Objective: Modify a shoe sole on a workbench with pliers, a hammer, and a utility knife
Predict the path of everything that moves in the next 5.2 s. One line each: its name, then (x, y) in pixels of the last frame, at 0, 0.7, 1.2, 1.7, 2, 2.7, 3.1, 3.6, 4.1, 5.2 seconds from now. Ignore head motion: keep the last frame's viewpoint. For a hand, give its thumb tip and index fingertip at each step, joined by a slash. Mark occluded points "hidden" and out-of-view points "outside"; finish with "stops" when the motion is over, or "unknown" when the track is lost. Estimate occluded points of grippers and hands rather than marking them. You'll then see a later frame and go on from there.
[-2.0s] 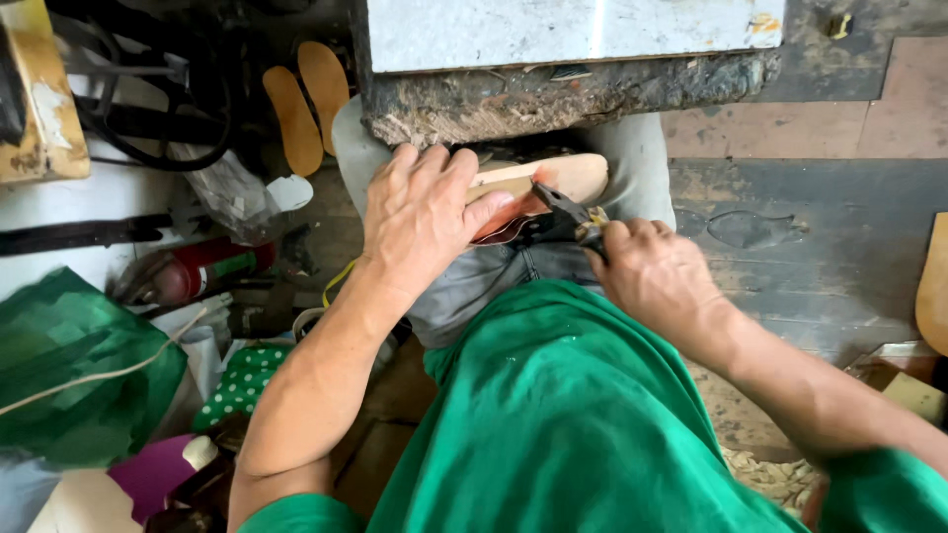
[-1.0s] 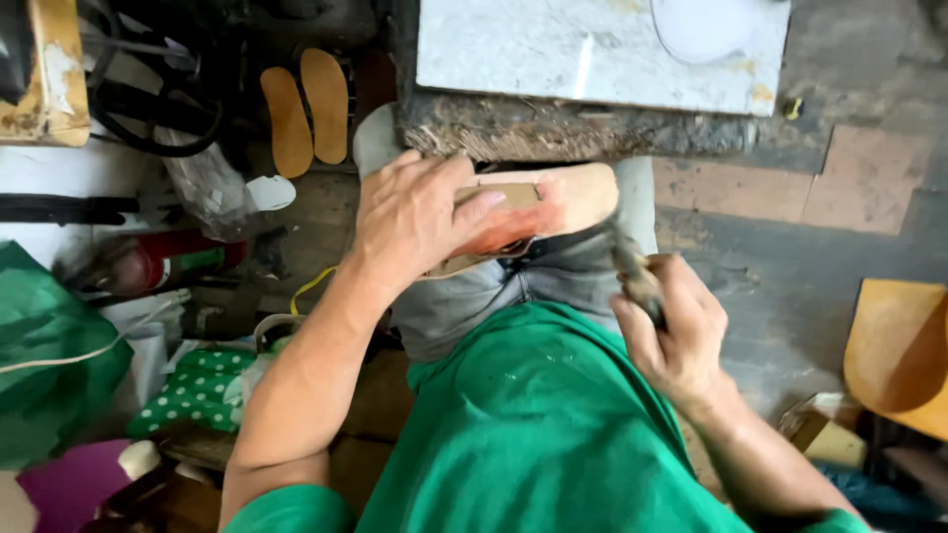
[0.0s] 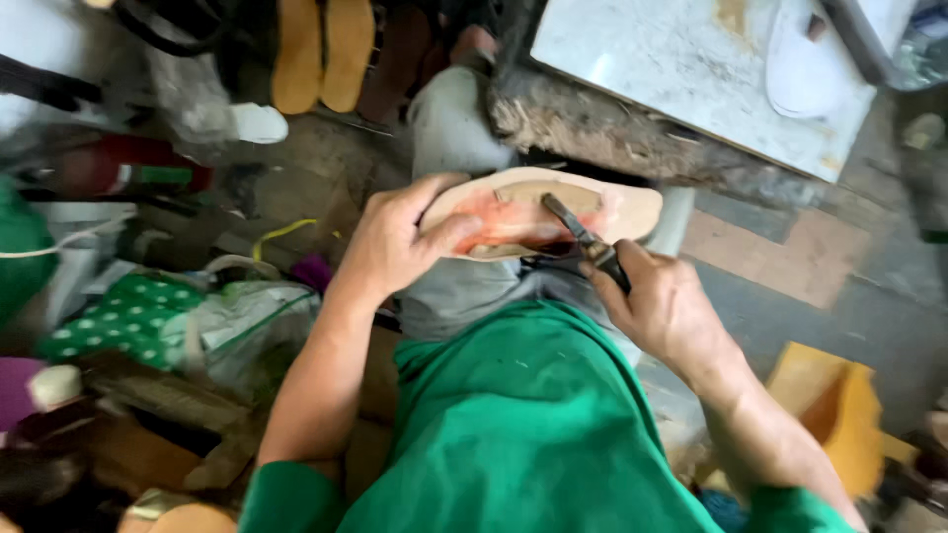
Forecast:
shoe with tan, red-stained sole: (533, 215) (516, 294) (557, 300) (581, 262) (583, 260) (591, 260) (593, 269) stops
pliers with black and yellow handles: (595, 249) (688, 291) (683, 306) (643, 324) (630, 309) (661, 303) (658, 297) (664, 309) (685, 295) (630, 325)
left hand: (473, 226)/(467, 181) (635, 226)/(590, 243) (630, 283)/(624, 236) (635, 211)/(623, 177) (653, 212)/(631, 196) (646, 225)/(638, 199) (624, 248)/(635, 186) (613, 253)/(631, 186) (615, 277)/(623, 172) (624, 259)/(625, 177)
right hand: (591, 277)/(625, 284) (665, 307)/(661, 309) (680, 311)/(660, 335) (638, 345)/(641, 358) (631, 337)/(640, 356) (659, 333)/(694, 348) (658, 315)/(681, 342) (667, 331)/(690, 352) (676, 312)/(676, 326) (638, 348)/(666, 374)

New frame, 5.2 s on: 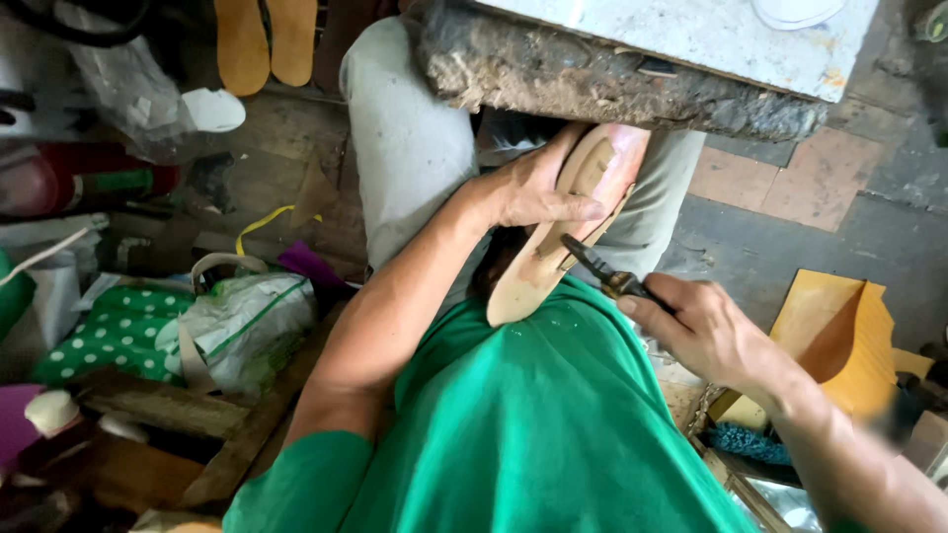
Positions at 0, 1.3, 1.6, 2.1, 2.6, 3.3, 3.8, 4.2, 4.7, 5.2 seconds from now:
shoe with tan, red-stained sole: (566, 225) (568, 227) (568, 227) (578, 229) (586, 226) (569, 230) (567, 227) (554, 226) (563, 223) (570, 217)
pliers with black and yellow handles: (618, 283) (627, 307) (608, 308) (623, 316) (625, 313) (603, 306) (652, 288) (698, 152) outside outside
left hand: (604, 212)/(600, 115) (587, 223)/(600, 119) (592, 224)/(600, 111) (602, 238)/(612, 118) (590, 281)/(609, 127) (578, 260)/(578, 140) (579, 286)/(577, 136) (587, 204)/(565, 137) (588, 150)/(599, 125) (608, 134)/(606, 113)
right hand: (627, 308)/(660, 330) (631, 330)/(656, 350) (620, 325)/(627, 355) (634, 338)/(656, 362) (628, 329)/(650, 353) (603, 320)/(629, 343) (643, 316)/(647, 316) (665, 199)/(704, 190) outside unknown

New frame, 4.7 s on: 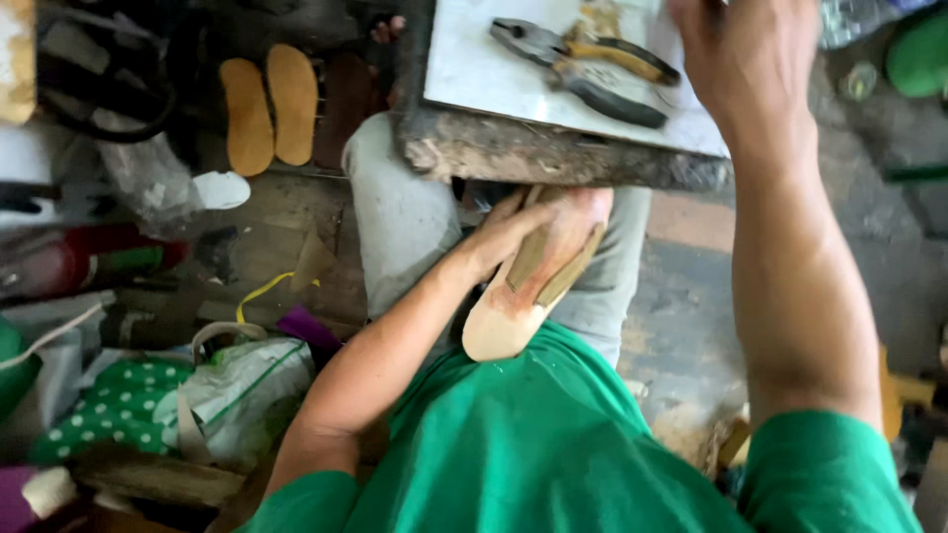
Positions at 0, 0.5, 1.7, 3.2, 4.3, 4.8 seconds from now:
dark metal cobbler's hammer: hidden hidden (675, 256) (592, 342) (634, 296) (641, 249)
left hand: (552, 206)/(561, 184) (566, 192)/(565, 175) (559, 190)/(557, 179) (559, 194)/(555, 185) (554, 199)/(551, 187) (542, 201)/(555, 187)

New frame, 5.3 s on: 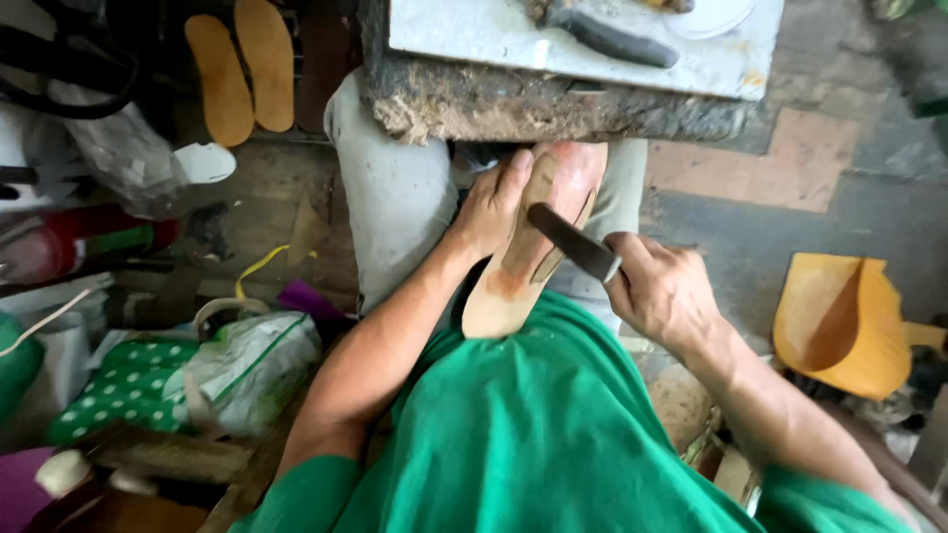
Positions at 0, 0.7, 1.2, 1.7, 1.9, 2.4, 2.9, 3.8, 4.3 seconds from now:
dark metal cobbler's hammer: (590, 252) (597, 217) (636, 224) (716, 197) (678, 219) (602, 304) (635, 285) outside outside
left hand: (522, 158)/(545, 157) (522, 157)/(544, 168) (548, 167)/(568, 167) (559, 172)/(579, 158) (556, 167)/(576, 157) (555, 176)/(571, 165) (552, 171)/(568, 160) (546, 179)/(560, 154) (540, 195)/(545, 157)
right hand: (610, 274)/(611, 256) (605, 235)/(626, 247) (631, 248)/(652, 271) (664, 228)/(671, 244) (651, 246)/(653, 258) (599, 316)/(607, 303) (619, 297)/(628, 291) outside outside

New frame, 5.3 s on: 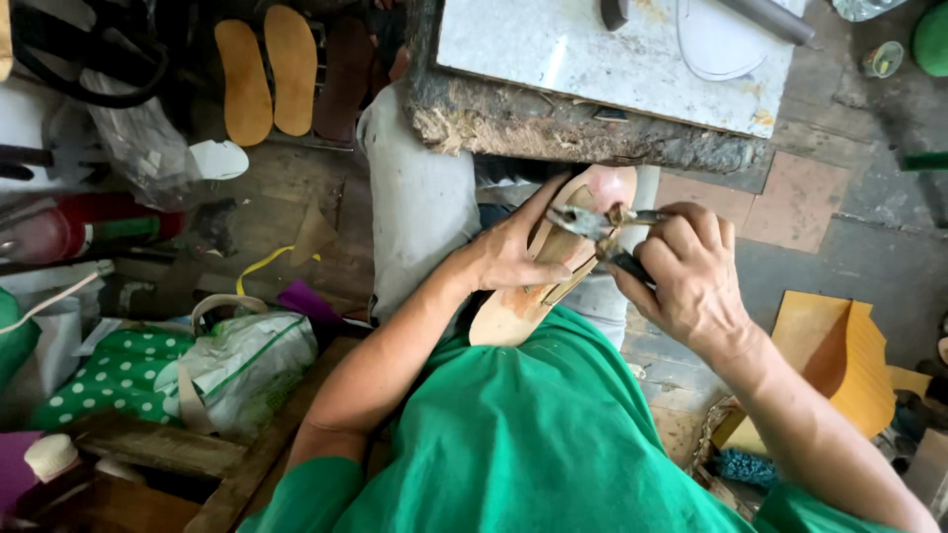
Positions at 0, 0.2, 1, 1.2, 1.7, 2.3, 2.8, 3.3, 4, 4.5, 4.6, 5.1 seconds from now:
shoe with tan, red-stained sole: (554, 258) (554, 258) (550, 260) (554, 261) (575, 251) (575, 251) (557, 251) (555, 255) stops
pliers with black and yellow handles: (613, 234) (610, 243) (630, 238) (610, 258) (604, 274) (665, 290) (632, 277) (619, 277) (620, 285) (628, 33) outside hidden
left hand: (571, 282)/(568, 170) (572, 283)/(568, 174) (576, 280)/(581, 171) (570, 276)/(558, 192) (576, 238)/(579, 230) (560, 198)/(553, 211) (574, 218)/(578, 206) (577, 229)/(576, 219) (618, 256)/(624, 240) (527, 130)/(522, 133) (529, 121)/(520, 125) (549, 219)/(538, 185)
right hand: (610, 262)/(646, 261) (605, 271)/(642, 270) (612, 276)/(622, 272) (593, 295)/(607, 289) (574, 316)/(601, 313) (638, 306)/(650, 298) (614, 298)/(635, 305) (619, 298)/(630, 303) (600, 325)/(618, 318) (609, 104)/(675, 81) (604, 50)/(663, 17) (682, 101)/(702, 127)

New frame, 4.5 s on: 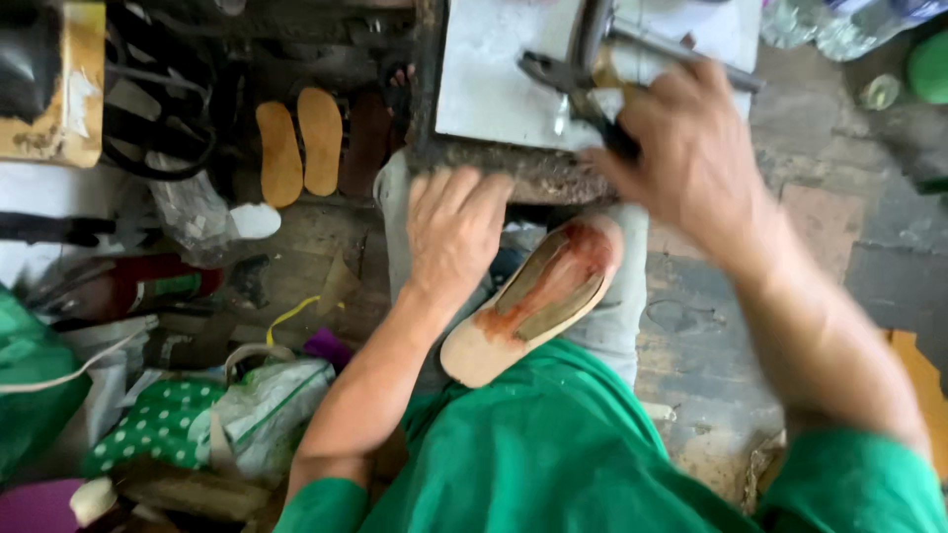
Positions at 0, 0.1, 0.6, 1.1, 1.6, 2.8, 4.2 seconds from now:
shoe with tan, red-stained sole: (536, 299) (536, 299) (546, 292) (544, 290) (557, 287) (577, 288) (565, 287)
pliers with black and yellow handles: (590, 95) (577, 54) hidden hidden hidden hidden (561, 2)
left hand: (507, 179)/(504, 182) (509, 171)/(502, 176) (538, 255)/(529, 226) (559, 249)/(544, 213) (585, 230)/(565, 230) (533, 320)/(515, 312) (578, 243)/(559, 245)
right hand: (576, 154)/(631, 131) (571, 110)/(616, 81) (636, 147)/(657, 167) (585, 284)/(593, 297) (607, 263)/(615, 291) (576, 323)/(581, 334) (625, 261)/(625, 300)

